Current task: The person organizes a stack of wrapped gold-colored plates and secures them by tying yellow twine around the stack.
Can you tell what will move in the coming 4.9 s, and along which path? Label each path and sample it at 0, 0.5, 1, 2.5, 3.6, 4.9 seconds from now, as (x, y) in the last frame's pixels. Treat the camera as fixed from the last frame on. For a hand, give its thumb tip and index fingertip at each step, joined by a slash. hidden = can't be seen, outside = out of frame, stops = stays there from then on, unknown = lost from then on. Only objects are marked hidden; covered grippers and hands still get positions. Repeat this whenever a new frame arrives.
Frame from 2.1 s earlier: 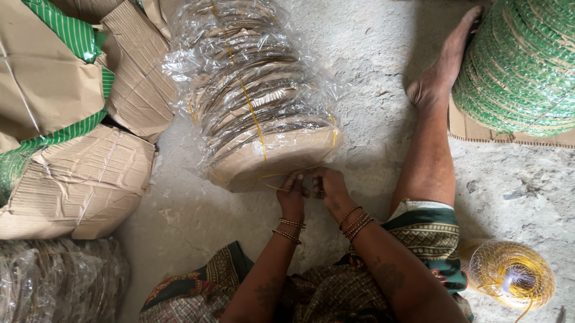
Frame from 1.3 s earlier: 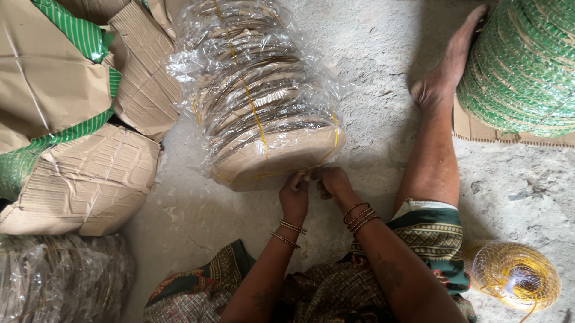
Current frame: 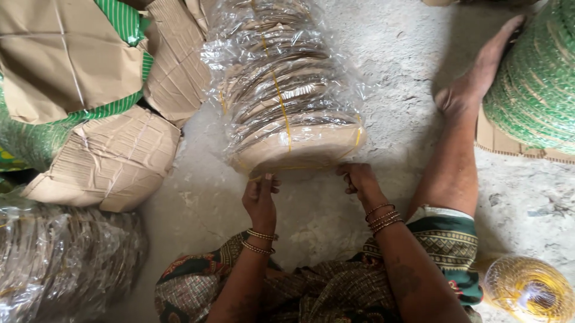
yellow twine: (296, 167) (297, 168) (298, 169) (318, 179) (311, 166) (293, 167)
left hand: (267, 175)/(271, 178) (288, 185)/(289, 181) (283, 184)/(290, 186) (319, 182)/(317, 177) (323, 168)/(317, 168) (269, 193)/(273, 181)
right hand: (342, 168)/(339, 172) (342, 174)/(343, 182) (345, 188)/(342, 192) (333, 173)/(332, 176) (333, 175)/(330, 169) (344, 178)/(336, 174)

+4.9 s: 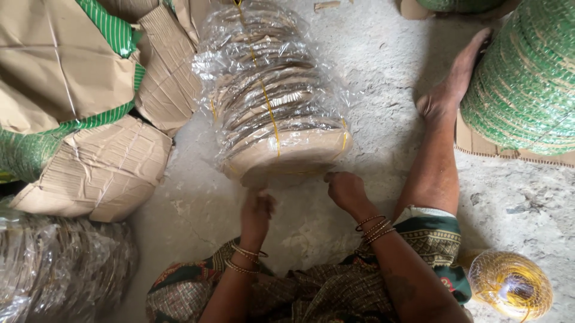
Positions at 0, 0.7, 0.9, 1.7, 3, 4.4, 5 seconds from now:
yellow twine: (286, 173) (289, 176) (291, 174) (298, 173) (311, 112) (305, 184) (305, 176)
left hand: (262, 199)/(266, 188) (302, 202)/(303, 194) (310, 204)/(304, 197) (314, 189)/(315, 193) (297, 177)/(292, 170) (291, 193)/(290, 195) (297, 206)/(301, 178)
right hand: (334, 184)/(327, 180) (310, 206)/(314, 208) (296, 209)/(300, 212) (476, 40)/(491, 29) (344, 156)/(337, 149) (319, 196)/(326, 200) (323, 159)/(319, 166)

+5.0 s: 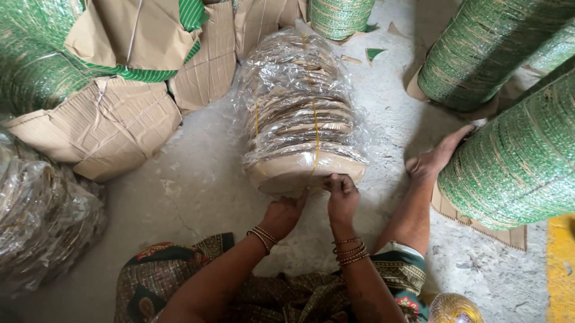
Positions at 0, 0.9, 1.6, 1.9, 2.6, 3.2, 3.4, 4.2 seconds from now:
yellow twine: (313, 186) (312, 189) (313, 184) (311, 180) stops
left hand: (294, 210)/(306, 187) (295, 213)/(309, 191) (302, 212)/(308, 187) (310, 200)/(308, 194) (307, 201)/(302, 200) (306, 200)/(303, 199) (307, 201)/(304, 199) (314, 204)/(306, 203)
right hand: (335, 175)/(329, 181) (339, 175)/(336, 180) (340, 175)/(336, 180) (338, 183)/(335, 188) (322, 210)/(326, 204) (319, 209)/(325, 197) (318, 209)/(325, 195) (319, 212)/(322, 206)

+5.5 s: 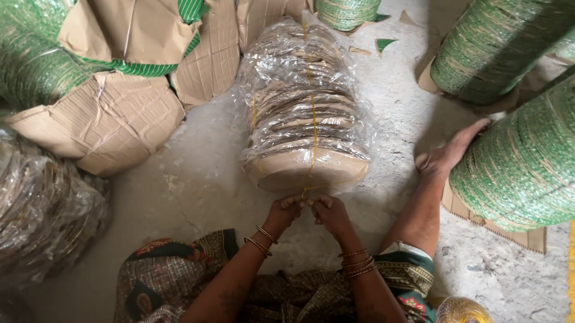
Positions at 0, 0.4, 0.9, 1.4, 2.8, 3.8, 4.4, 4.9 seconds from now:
left hand: (303, 204)/(306, 199) (297, 196)/(301, 197) (301, 198)/(301, 201) (305, 205)/(309, 207) (297, 214)/(300, 214) (308, 209)/(311, 207) (303, 209)/(303, 202) (293, 204)/(294, 196)
right hand: (313, 202)/(309, 207) (311, 196)/(306, 197) (310, 197)/(304, 196) (326, 193)/(325, 194) (297, 206)/(294, 206) (317, 203)/(321, 195) (319, 199)/(316, 196) (324, 189)/(323, 189)

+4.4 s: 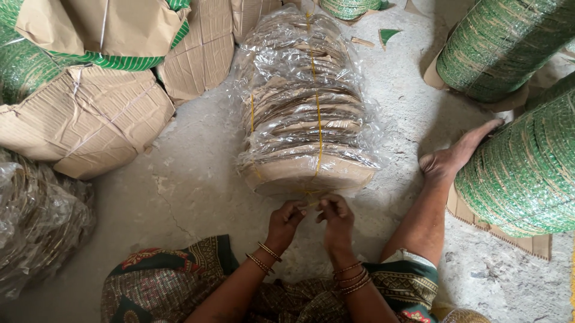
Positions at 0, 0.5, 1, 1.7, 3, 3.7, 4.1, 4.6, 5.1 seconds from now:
left hand: (304, 212)/(305, 204) (293, 206)/(294, 197) (289, 203)/(291, 198) (286, 209)/(288, 209) (292, 211)/(297, 208) (295, 207)/(293, 213) (298, 210)/(302, 211) (298, 207)/(297, 214) (304, 216)/(307, 215)
right hand: (322, 202)/(320, 200) (329, 193)/(328, 193) (326, 194)/(325, 196) (310, 205)/(308, 206) (297, 212)/(293, 211) (303, 206)/(301, 195) (301, 207)/(305, 195) (301, 207)/(304, 194) (311, 210)/(314, 203)

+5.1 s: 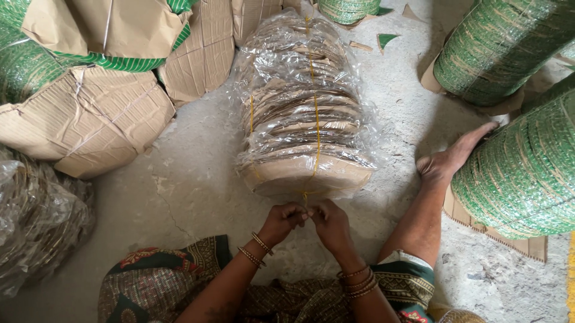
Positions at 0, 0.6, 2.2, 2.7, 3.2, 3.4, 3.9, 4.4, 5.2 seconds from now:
yellow twine: (305, 194) (306, 193) (296, 174) (300, 179) (297, 183) (296, 184) (291, 185) (293, 186) (299, 181)
orange-handled scissors: hidden hidden outside outside outside (407, 306) (299, 230) (299, 233) (374, 241)
left hand: (305, 216)/(308, 215) (296, 216)/(299, 205) (291, 178)/(290, 175) (296, 184)/(298, 186) (300, 187)/(303, 191) (294, 196)/(296, 198) (282, 207)/(284, 209) (281, 209)/(284, 211) (265, 217)/(264, 215)
right hand: (312, 210)/(314, 203) (311, 219)/(309, 221) outside unknown

